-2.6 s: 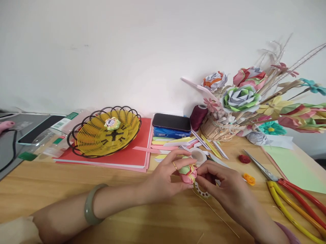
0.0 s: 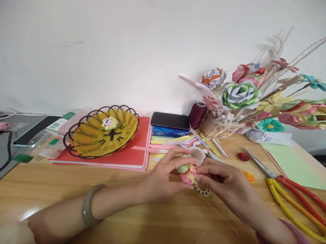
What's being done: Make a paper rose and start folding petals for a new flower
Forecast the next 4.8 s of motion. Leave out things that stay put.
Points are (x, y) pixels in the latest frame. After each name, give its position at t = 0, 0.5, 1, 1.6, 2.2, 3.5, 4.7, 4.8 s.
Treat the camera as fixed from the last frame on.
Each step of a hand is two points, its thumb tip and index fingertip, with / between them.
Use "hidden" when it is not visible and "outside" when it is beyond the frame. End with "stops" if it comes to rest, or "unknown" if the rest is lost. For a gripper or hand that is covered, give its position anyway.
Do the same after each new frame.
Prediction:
pink, yellow and green paper rose: (187, 174) (188, 172) (193, 171) (189, 180) (190, 181) (186, 161) (185, 166) (184, 166)
left hand: (195, 189)/(201, 161) (196, 193)/(199, 161) (190, 175)/(196, 158) (183, 157)/(201, 171) (186, 161)/(197, 176) (185, 162)/(187, 144) (197, 184)/(193, 153) (196, 183)/(194, 151)
right hand: (195, 174)/(192, 182) (195, 174)/(193, 183) (208, 171)/(206, 175) (203, 179)/(195, 181) (199, 173)/(195, 173) (204, 173)/(203, 169) (207, 167)/(206, 177) (203, 170)/(202, 178)

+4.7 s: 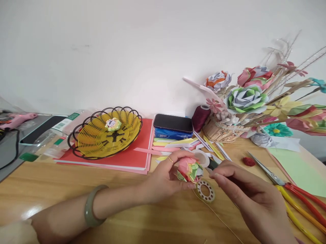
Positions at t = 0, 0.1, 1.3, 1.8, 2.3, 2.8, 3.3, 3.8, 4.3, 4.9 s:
pink, yellow and green paper rose: (188, 170) (187, 170) (189, 167) (189, 169) (189, 169) (189, 168) (188, 169) (191, 173) stops
wooden toothpick: (205, 169) (202, 169) (191, 165) (191, 167) (192, 167) (191, 166) (189, 171) (191, 174) (191, 176) (192, 173)
left hand: (200, 189)/(197, 156) (200, 188)/(198, 154) (191, 182)/(197, 156) (192, 184)/(199, 159) (192, 184)/(198, 158) (193, 182)/(196, 158) (194, 184)/(195, 163) (196, 191)/(200, 167) (197, 191)/(200, 169) (196, 190)/(198, 165)
right hand: (211, 172)/(210, 182) (207, 175)/(205, 183) (204, 170)/(200, 172) (199, 172)/(194, 171) (202, 171)/(197, 173) (205, 170)/(199, 170) (199, 173)/(197, 178) (198, 179)/(197, 187) (198, 179)/(198, 186) (200, 177)/(199, 186)

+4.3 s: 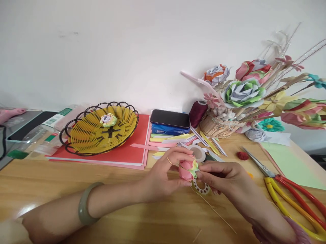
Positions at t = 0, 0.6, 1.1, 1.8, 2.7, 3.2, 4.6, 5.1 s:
pink, yellow and green paper rose: (189, 169) (188, 169) (189, 172) (189, 174) (189, 173) (188, 172) (191, 167) (191, 162)
left hand: (193, 185)/(196, 163) (192, 184)/(194, 159) (193, 188)/(197, 166) (194, 188)/(196, 167) (194, 189)/(196, 166) (194, 188)/(196, 166) (188, 170)/(194, 154) (184, 164)/(190, 143)
right hand: (194, 174)/(194, 180) (196, 171)/(195, 180) (198, 172)/(191, 174) (193, 181)/(197, 182) (192, 174)/(199, 182) (191, 172)/(198, 180) (206, 172)/(201, 175) (215, 163)/(211, 164)

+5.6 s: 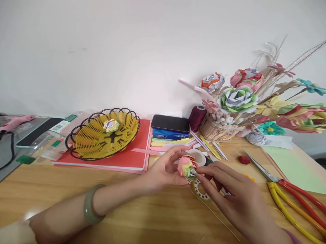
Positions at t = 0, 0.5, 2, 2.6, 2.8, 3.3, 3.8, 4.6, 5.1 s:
pink, yellow and green paper rose: (187, 168) (190, 174) (187, 175) stops
left hand: (191, 186)/(190, 150) (191, 178)/(199, 163) (185, 171)/(195, 162) (187, 173)/(196, 165) (185, 171)/(195, 160) (186, 172)/(198, 163) (185, 170)/(198, 164) (187, 170)/(197, 163) (187, 173)/(199, 165)
right hand: (201, 176)/(194, 174) (201, 177)/(198, 179) (195, 173)/(190, 180) (194, 175)/(192, 182) (194, 174)/(192, 184) (194, 176)/(191, 184) (192, 181)/(195, 190) (192, 179)/(194, 186) (192, 177)/(192, 186)

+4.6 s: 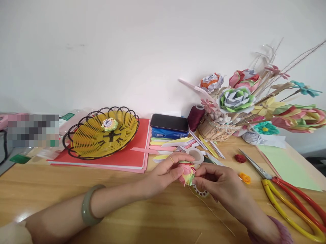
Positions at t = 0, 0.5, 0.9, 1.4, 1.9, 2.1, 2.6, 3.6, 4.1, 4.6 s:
left hand: (186, 168)/(196, 162) (187, 172)/(198, 163) (184, 165)/(193, 159) (185, 167)/(195, 162) (186, 169)/(194, 161) (187, 171)/(195, 163) (185, 167)/(193, 161) (178, 151)/(188, 158) (190, 186)/(192, 153) (192, 196)/(195, 154)
right hand: (191, 177)/(193, 184) (191, 175)/(191, 184) (192, 176)/(187, 182) (190, 179)/(194, 186) (193, 177)/(192, 186) (191, 176)/(193, 185) (189, 176)/(193, 184) (187, 183)/(185, 161) (192, 182)/(190, 161) (200, 176)/(196, 164)

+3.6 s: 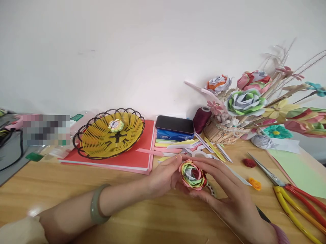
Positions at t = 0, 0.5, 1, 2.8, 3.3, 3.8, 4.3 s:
pink, yellow and green paper rose: (193, 175) (193, 172) (193, 175) (175, 196) (178, 192) (174, 172) (178, 173)
left hand: (184, 154)/(194, 161) (197, 190)/(198, 155) (200, 200)/(201, 157) unknown
right hand: (193, 187)/(192, 164) (198, 186)/(196, 164) (207, 180)/(203, 168) (195, 212)/(190, 190) (184, 201)/(175, 176) (181, 188)/(182, 161) (181, 182)/(181, 165)

